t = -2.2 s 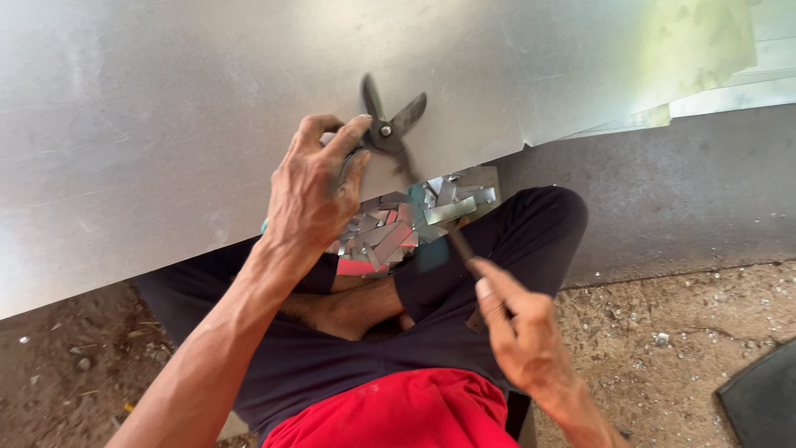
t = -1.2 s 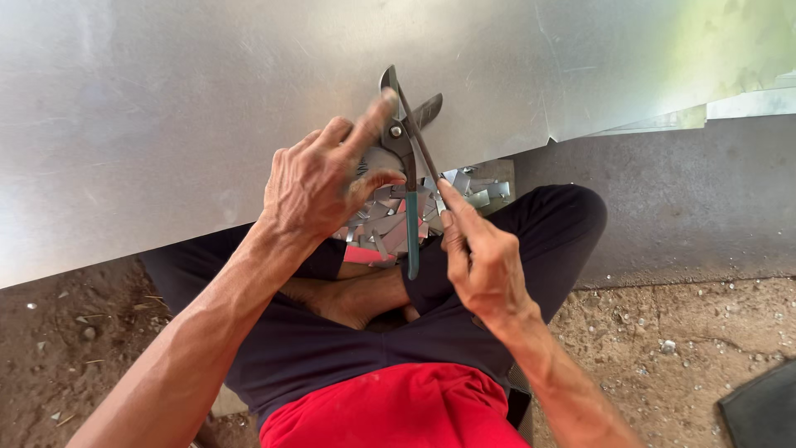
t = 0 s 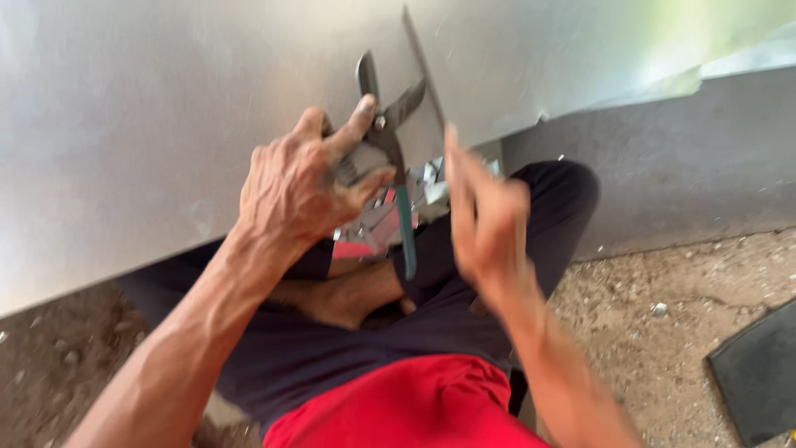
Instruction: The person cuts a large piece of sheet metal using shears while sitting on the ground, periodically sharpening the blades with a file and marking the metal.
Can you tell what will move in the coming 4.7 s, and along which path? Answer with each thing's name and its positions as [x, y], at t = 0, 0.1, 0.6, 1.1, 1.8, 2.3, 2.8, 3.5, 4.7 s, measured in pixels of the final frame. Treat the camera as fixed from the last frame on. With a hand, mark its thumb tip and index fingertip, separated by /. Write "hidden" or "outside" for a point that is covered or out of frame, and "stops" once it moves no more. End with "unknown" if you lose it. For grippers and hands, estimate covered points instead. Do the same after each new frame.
teal-handled tin snips: [383, 132] [382, 131] [382, 122] [373, 103] [453, 83] [427, 39] [494, 111] [478, 113] [470, 94]
thin metal file: [429, 85] [409, 149] [423, 63] [450, 74] [477, 44] outside [512, 114] [456, 184] [533, 65]
left hand: [393, 180]/[367, 101] [392, 180]/[367, 101] [391, 171]/[364, 95] [363, 124]/[334, 46] [415, 134]/[372, 29] [413, 78]/[396, 63] [473, 138]/[483, 92] [465, 138]/[469, 99] [447, 116]/[448, 83]
right hand: [456, 174]/[452, 142] [442, 225]/[436, 188] [449, 146]/[446, 114] [463, 168]/[467, 139] [475, 166]/[480, 174] [599, 96]/[576, 69] [505, 234]/[519, 179] [471, 300]/[485, 241] [516, 171]/[537, 116]

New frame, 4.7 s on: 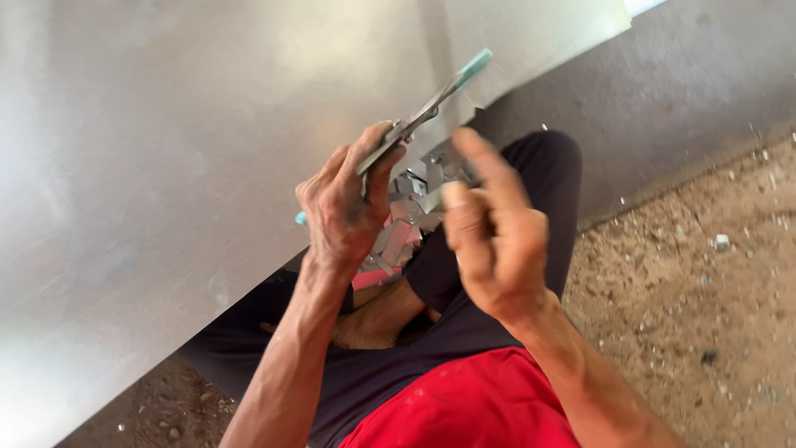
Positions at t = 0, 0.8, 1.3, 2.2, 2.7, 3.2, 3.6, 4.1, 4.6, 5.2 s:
teal-handled tin snips: [408, 126] [334, 111] [273, 174] [353, 155] [354, 162] [357, 157] [335, 183] [368, 269] [376, 288] [361, 281]
thin metal file: [445, 93] [415, 30] [423, 133] [356, 229] [338, 167] [334, 134] [490, 320] [488, 315] stops
left hand: [394, 149]/[384, 122] [321, 116]/[321, 102] [263, 191]/[251, 175] [356, 179]/[336, 150] [352, 179]/[340, 156] [353, 175]/[338, 152] [296, 203]/[329, 201] [335, 289]/[359, 264] [386, 333]/[382, 288] [361, 318]/[348, 295]
right hand: [459, 190]/[465, 135] [391, 96]/[428, 80] [443, 234]/[431, 200] [405, 335]/[393, 277] [389, 277]/[375, 221] [395, 227]/[382, 185] [520, 342]/[528, 312] [370, 364]/[370, 321] [432, 331]/[429, 298] [406, 338]/[386, 310]

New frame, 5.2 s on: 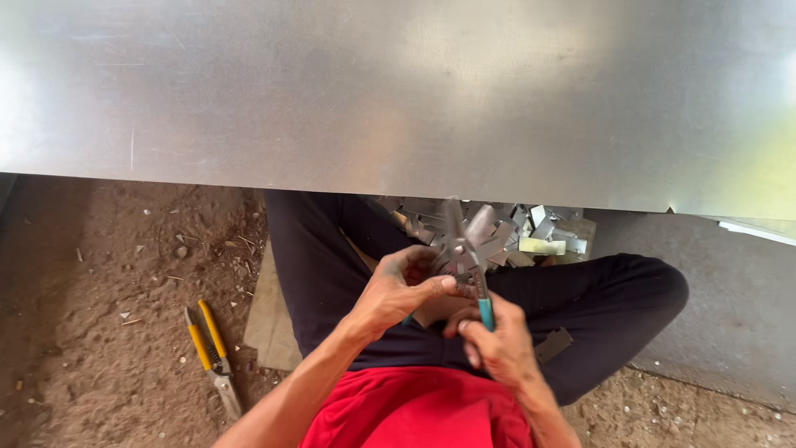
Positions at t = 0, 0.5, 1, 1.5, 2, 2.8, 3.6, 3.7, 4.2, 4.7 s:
teal-handled tin snips: [461, 255] [475, 274] [585, 297] [478, 256] [466, 226] [484, 218] [515, 241] [534, 239] [576, 338] [595, 299]
large metal sheet: [398, 100] [398, 100] [380, 101] [409, 154] [410, 173] [405, 170] [363, 187] [360, 184] [367, 169] [371, 150]
left hand: [450, 281]/[442, 258] [447, 290]/[451, 275] [178, 172]/[193, 180] [406, 198]/[413, 199] [396, 204]/[413, 209] [409, 207]/[417, 204] [496, 221]/[496, 217] [486, 212]/[491, 217] [506, 215]/[504, 209] [399, 233]/[420, 227]
right hand: [461, 324]/[454, 292] [451, 352]/[451, 319] [559, 369]/[553, 340] [520, 329]/[515, 316] [547, 304]/[526, 287] [562, 290]/[560, 289] [478, 321]/[476, 313] [558, 323]/[561, 310] [601, 412]/[614, 419] [612, 315]/[626, 304]

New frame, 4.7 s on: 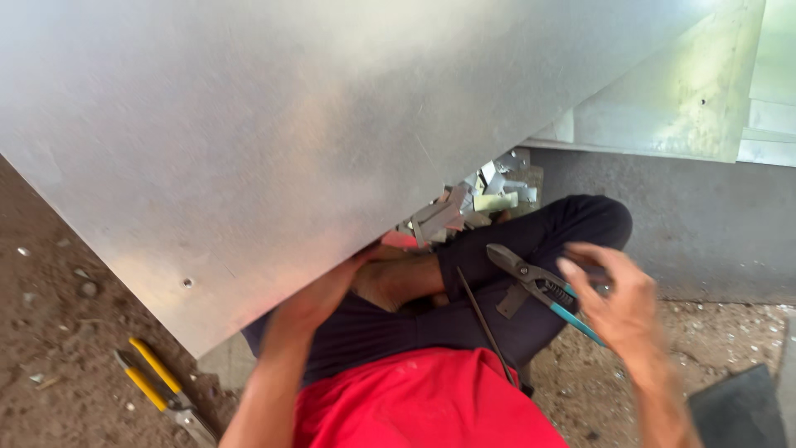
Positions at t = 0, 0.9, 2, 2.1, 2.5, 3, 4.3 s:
large metal sheet: [286, 124] [310, 152] [366, 91] [355, 92] [371, 89] [340, 89] [332, 83]
small dark notched marking gauge: [512, 300] hidden [566, 213] [560, 249] [530, 245] [537, 331] [525, 153]
left hand: [333, 227]/[356, 212] [167, 317]/[168, 311] [412, 191]/[421, 201] [400, 188]/[405, 190] [423, 187]/[422, 193] [371, 181]/[365, 186] [433, 203]/[437, 211]
right hand: [563, 262]/[573, 245] [447, 220]/[452, 231] [582, 220]/[581, 206] [572, 241]/[570, 227] [537, 235]/[543, 226] [533, 318]/[546, 309] [557, 157]/[545, 136]

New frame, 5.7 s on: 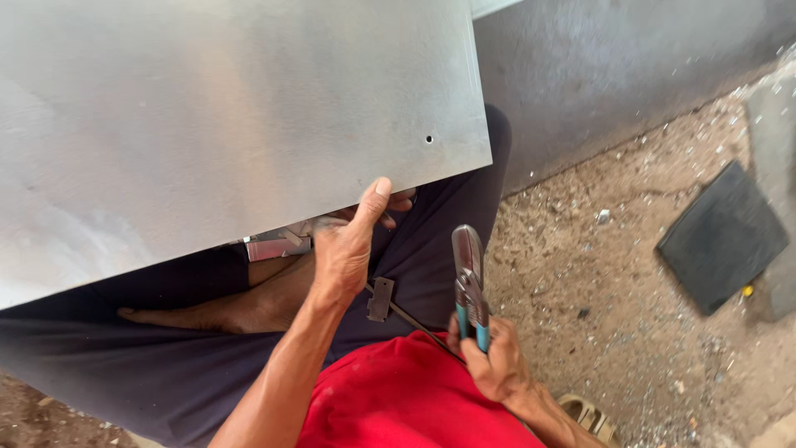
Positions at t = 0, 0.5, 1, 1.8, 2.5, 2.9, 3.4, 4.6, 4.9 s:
teal-handled tin snips: [469, 286] [450, 231] [445, 242] [287, 313] [267, 325] [266, 316] [260, 294] [225, 293] [178, 300]
large metal sheet: [236, 122] [275, 113] [260, 118] outside outside outside outside outside outside
left hand: [387, 186]/[395, 185] [404, 184]/[415, 181] [404, 176]/[410, 175] [111, 367]/[137, 355] [105, 381]/[138, 377] [136, 365]/[170, 364] [186, 344]/[218, 335] outside outside
right hand: [470, 341]/[458, 334] [465, 326]/[437, 282] [446, 327]/[439, 320] [355, 369]/[332, 328] [317, 370]/[312, 353] [316, 363]/[314, 347] [344, 339]/[325, 320] [297, 335]/[275, 295] [230, 318]/[224, 298]

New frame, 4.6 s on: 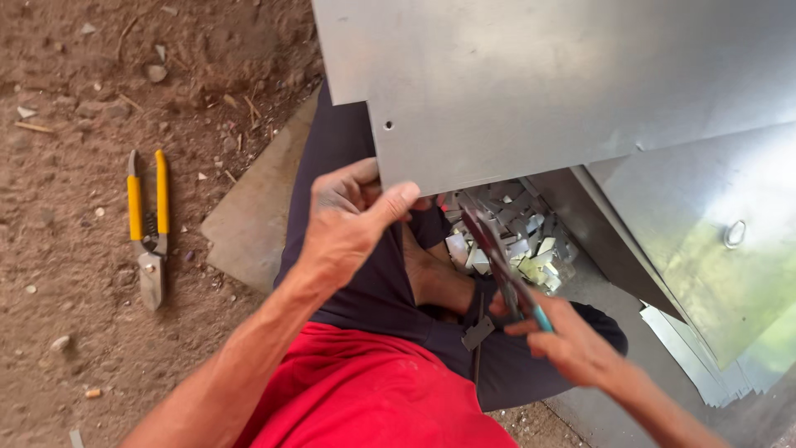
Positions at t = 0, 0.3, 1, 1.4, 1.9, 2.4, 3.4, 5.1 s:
teal-handled tin snips: [500, 261] [489, 235] [517, 253] [542, 359] [557, 363] [567, 360] [536, 305] [522, 386]
large metal sheet: [541, 77] [497, 75] [511, 82] [597, 195] [628, 247] [607, 234] [550, 151] [693, 174]
left hand: [412, 182]/[420, 169] [391, 181]/[403, 165] [427, 142]/[433, 139] [595, 310]/[588, 299] [617, 329]/[607, 328] [598, 326]/[591, 321] [526, 246]/[517, 209] outside
right hand: [534, 341]/[498, 290] [532, 293]/[498, 263] [561, 320]/[526, 297] [507, 418]/[497, 362] [535, 422]/[533, 359] [542, 391]/[534, 360] [544, 371]/[520, 322] [576, 271]/[559, 259]

